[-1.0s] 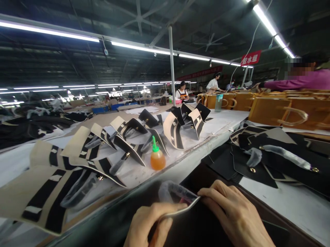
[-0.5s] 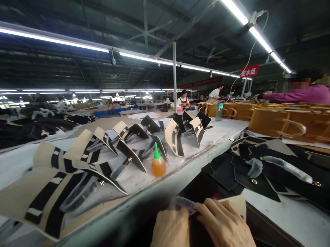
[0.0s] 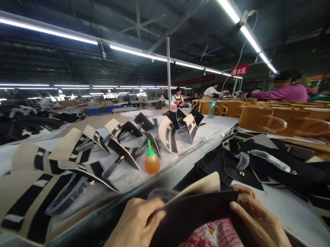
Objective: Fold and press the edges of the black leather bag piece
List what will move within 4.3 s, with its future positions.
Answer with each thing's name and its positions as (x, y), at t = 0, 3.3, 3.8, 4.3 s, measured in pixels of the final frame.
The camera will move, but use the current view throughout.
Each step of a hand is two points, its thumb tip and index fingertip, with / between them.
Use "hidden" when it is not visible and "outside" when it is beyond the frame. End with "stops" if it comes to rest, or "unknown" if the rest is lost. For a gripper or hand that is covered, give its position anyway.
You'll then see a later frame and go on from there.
black and beige leather bag piece with handle: (193, 209) (219, 224) (224, 230) (210, 222)
left hand: (159, 209)/(161, 222) (207, 201)/(214, 206) (217, 214)/(216, 227) (194, 216)/(217, 216)

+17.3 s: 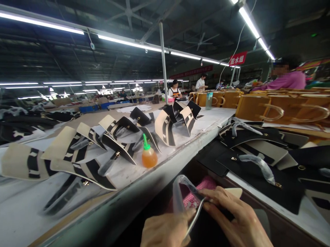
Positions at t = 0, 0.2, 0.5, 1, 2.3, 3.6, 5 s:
black and beige leather bag piece with handle: (206, 223) (202, 222) (196, 219) (207, 220) (201, 197) (216, 209) (225, 220)
right hand: (205, 201)/(200, 193) (201, 196)/(196, 198) (194, 200)/(187, 202) (217, 204)/(216, 197) (240, 199)/(240, 196) unknown

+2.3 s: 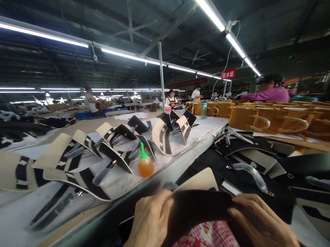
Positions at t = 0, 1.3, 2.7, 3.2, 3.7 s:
black and beige leather bag piece with handle: (196, 206) (209, 217) (217, 227) (214, 227) (192, 219)
left hand: (167, 199)/(173, 201) (188, 208)/(198, 210) (207, 208)/(215, 206) (205, 206)/(207, 221) (176, 194)/(198, 206)

